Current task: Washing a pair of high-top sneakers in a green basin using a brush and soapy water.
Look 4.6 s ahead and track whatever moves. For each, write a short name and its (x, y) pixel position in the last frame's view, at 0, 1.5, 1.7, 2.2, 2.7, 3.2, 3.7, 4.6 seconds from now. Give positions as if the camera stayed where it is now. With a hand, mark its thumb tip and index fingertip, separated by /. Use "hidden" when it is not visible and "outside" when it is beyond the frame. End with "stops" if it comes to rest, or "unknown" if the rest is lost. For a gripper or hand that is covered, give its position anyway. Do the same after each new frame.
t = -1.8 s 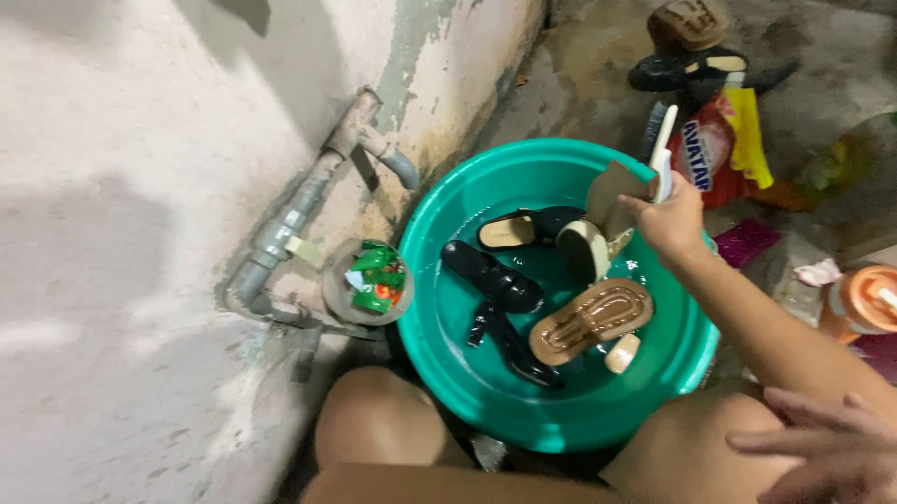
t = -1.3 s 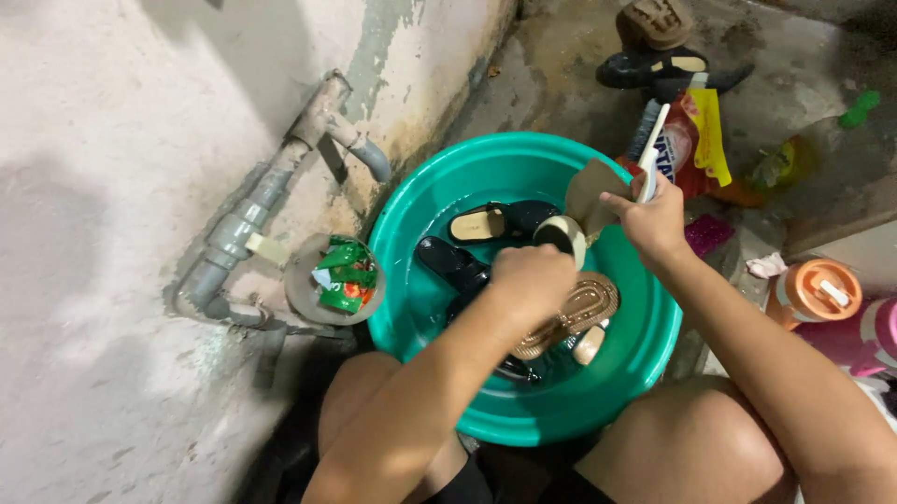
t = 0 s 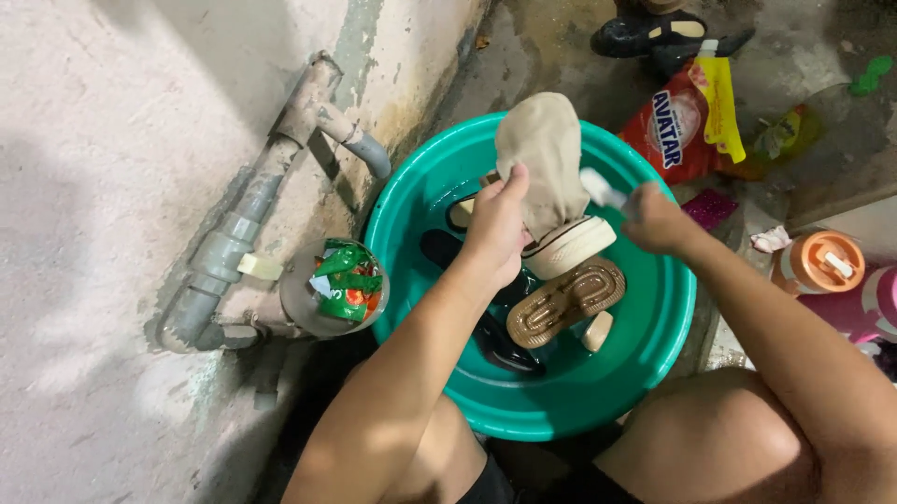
beige and tan high-top sneaker: (552, 210) (525, 211) (542, 219) (577, 223) (551, 222) (554, 225) (588, 225) (555, 240)
white scrub brush with grey grip: (611, 196) (565, 191) (579, 206) (625, 137) (614, 165) (657, 147) (704, 147) (679, 158)
left hand: (520, 162)/(532, 181) (493, 171)/(518, 172) (518, 166)/(537, 170) (572, 186)/(587, 184) (542, 182)/(560, 184) (555, 178)/(567, 191) (578, 249)/(533, 224) (538, 248)/(517, 247)
right hand: (623, 226)/(634, 202) (615, 224)/(599, 183) (594, 239)/(587, 212) (635, 169)/(635, 148) (625, 211)/(633, 185) (603, 182)/(627, 207) (626, 163)/(647, 194) (589, 189)/(610, 223)

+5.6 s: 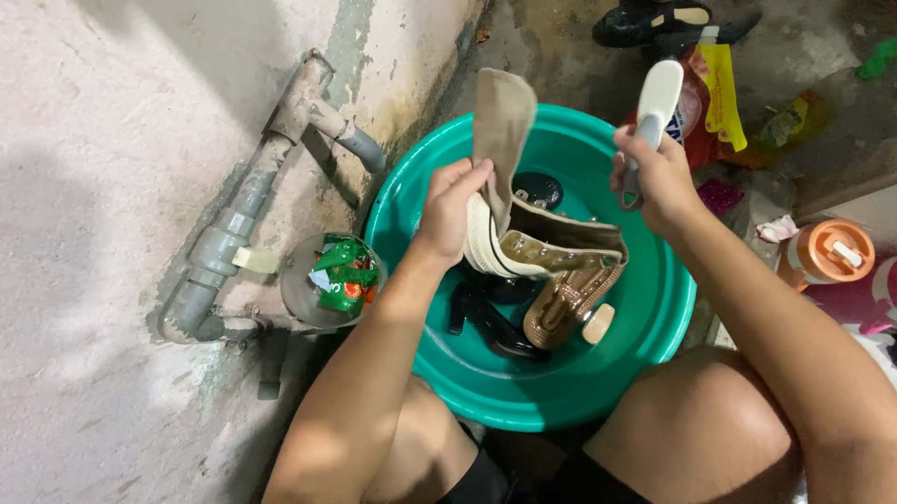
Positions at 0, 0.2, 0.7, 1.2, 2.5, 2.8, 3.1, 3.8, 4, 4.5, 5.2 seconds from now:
beige and tan high-top sneaker: (533, 235) (524, 230) (515, 226) (509, 219) (496, 209) (517, 198) (530, 189) (549, 174) (551, 174) (556, 197) (562, 224)
white scrub brush with grey grip: (652, 126) (639, 129) hidden hidden hidden (570, 129) (619, 88) (630, 59) (619, 63) (633, 80) (629, 133)
left hand: (496, 157)/(491, 187) (482, 171)/(470, 202) (422, 153)/(438, 169) (404, 163)/(424, 162) (369, 162)/(388, 150) (372, 155)/(389, 150) (373, 147)/(394, 148) (362, 151)/(398, 165) (378, 133)/(405, 152) (469, 167)/(393, 98) (526, 210)/(518, 193)
right hand: (617, 135)/(617, 135) (614, 174)/(618, 155) (592, 224)/(585, 205) (571, 246)/(572, 243) (593, 200)/(589, 220) (609, 158)/(594, 165) (664, 121)/(632, 129) (658, 132)/(630, 132) (656, 135)/(633, 135) (669, 146)/(652, 151) (651, 152)/(642, 164)

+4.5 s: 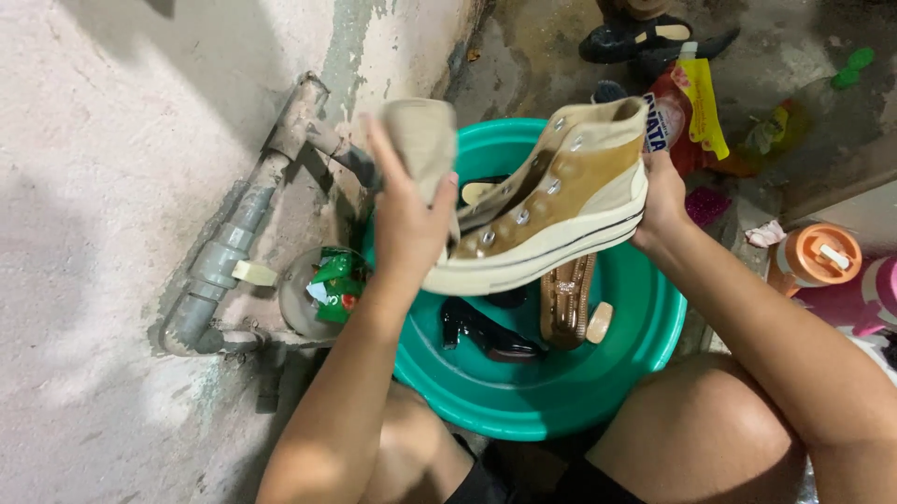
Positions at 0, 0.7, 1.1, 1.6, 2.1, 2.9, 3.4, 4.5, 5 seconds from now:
beige and tan high-top sneaker: (540, 207) (548, 233) (552, 240) (519, 276) (475, 233) (471, 219) (480, 221) (511, 213) (504, 233)
white scrub brush with grey grip: (610, 92) (609, 143) (603, 141) (555, 152) (549, 295) (544, 299) (590, 201) (543, 244) (589, 203)
left hand: (451, 180)/(375, 117) (510, 221)/(503, 204) (566, 238)/(547, 247) (518, 212)/(528, 222) (425, 152)/(438, 166) (424, 132)/(436, 149) (441, 151)/(454, 145) (480, 130)/(485, 146) (490, 149)/(485, 151)
right hand: (647, 154)/(632, 160) (631, 161)/(624, 172) (622, 155)/(618, 168) (565, 164)/(555, 185) (556, 303)/(576, 304) (553, 296)/(561, 297) (611, 218)/(613, 196) (571, 257)/(560, 229) (598, 239)/(592, 204)

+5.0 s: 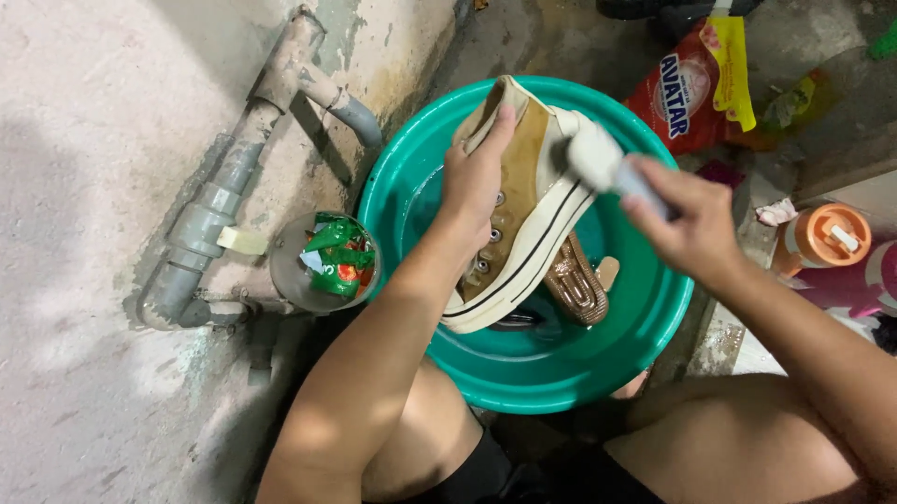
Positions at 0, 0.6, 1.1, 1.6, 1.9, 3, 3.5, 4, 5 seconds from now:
beige and tan high-top sneaker: (524, 199) (539, 201) (554, 195) (554, 199) (558, 200) (574, 212) (582, 220) (583, 216) (549, 220)
white scrub brush with grey grip: (617, 171) (639, 157) (553, 244) (656, 144) (571, 234) (678, 155) (685, 143) (671, 165) (636, 165)
left hand: (520, 99)/(509, 105) (533, 118)/(530, 135) (566, 125)/(558, 143) (549, 134)/(561, 145) (541, 138)/(559, 149) (590, 203)/(575, 203) (594, 158)/(560, 218) (594, 208)/(572, 209) (560, 157)/(535, 192)
right hand: (623, 212)/(619, 172) (645, 197)/(650, 151) (583, 257)/(566, 228) (655, 182)/(671, 134) (607, 246)/(597, 213) (667, 151)/(655, 177) (658, 161)/(663, 172) (645, 178)/(652, 182) (615, 200)/(620, 198)

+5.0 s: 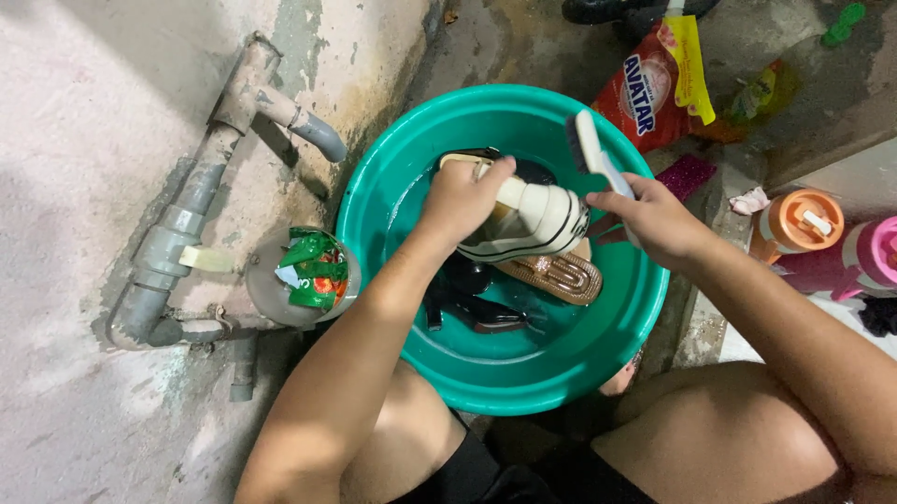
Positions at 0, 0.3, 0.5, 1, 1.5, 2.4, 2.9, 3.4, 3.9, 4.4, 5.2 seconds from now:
beige and tan high-top sneaker: (519, 221) (492, 240) (478, 235) (439, 282) (418, 271) (416, 273) (422, 274) (454, 228) (466, 192) (459, 192) (441, 199)
white scrub brush with grey grip: (601, 162) (561, 241) (564, 295) (562, 287) (565, 275) (552, 277) (544, 285) (543, 151) (515, 216) (518, 203) (525, 219)
left hand: (524, 160)/(504, 195) (502, 147)/(453, 211) (450, 147)/(422, 209) (348, 194)/(352, 245) (362, 185)/(353, 236) (426, 198)/(385, 259) (434, 193)/(385, 255) (425, 161)/(434, 176) (413, 140)/(418, 173) (405, 138)/(413, 165) (403, 146)/(410, 172)
right hand: (584, 198)/(590, 196) (571, 249)/(576, 245) (586, 295)/(595, 290) (567, 288)/(570, 269) (586, 266)/(576, 260) (562, 263)/(574, 258) (554, 270)/(562, 264) (599, 150)/(590, 145) (570, 227)/(554, 192) (558, 224)/(558, 201) (564, 229)/(574, 207)

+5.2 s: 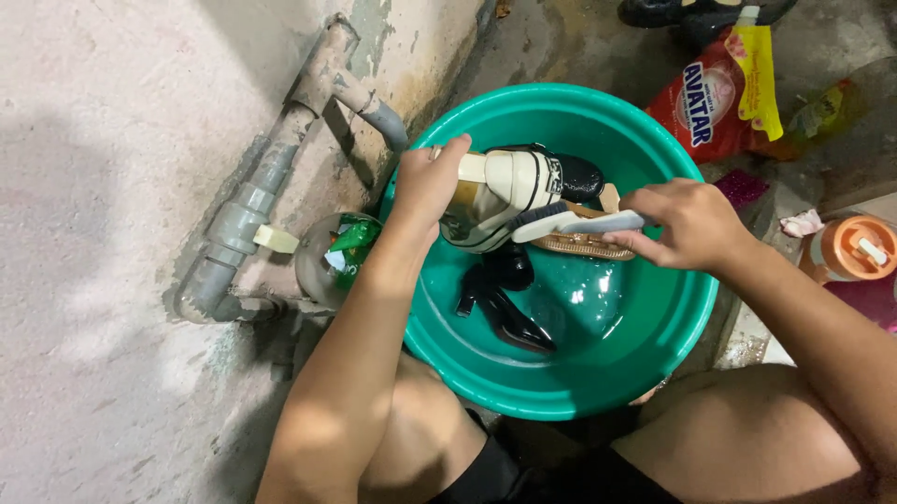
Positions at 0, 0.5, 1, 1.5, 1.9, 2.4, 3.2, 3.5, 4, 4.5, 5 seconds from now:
beige and tan high-top sneaker: (493, 196) (492, 200) (516, 238) (513, 255) (517, 266) (507, 271) (540, 249) (527, 205) (534, 176) (535, 175) (528, 185)
white scrub brush with grey grip: (575, 223) (602, 157) (615, 181) (584, 248) (592, 202) (579, 223) (604, 229) (612, 231) (580, 158) (583, 144) (566, 150)
left hand: (461, 140)/(464, 166) (464, 145)/(465, 163) (525, 201)/(487, 217) (521, 216)/(463, 226) (530, 224)/(471, 236) (531, 202)/(477, 245) (541, 205)/(493, 241) (519, 158)/(528, 183) (492, 132)/(518, 159) (505, 153)/(514, 166) (502, 156)/(508, 169)
right hand: (615, 236)/(627, 214) (634, 195)/(640, 188) (642, 213)/(640, 216) (608, 248)/(635, 259) (610, 218)/(627, 231) (602, 248)/(608, 250) (630, 302)/(612, 291) (642, 229)/(648, 239) (623, 188)/(611, 133) (604, 178)/(584, 147) (595, 188)/(573, 162)

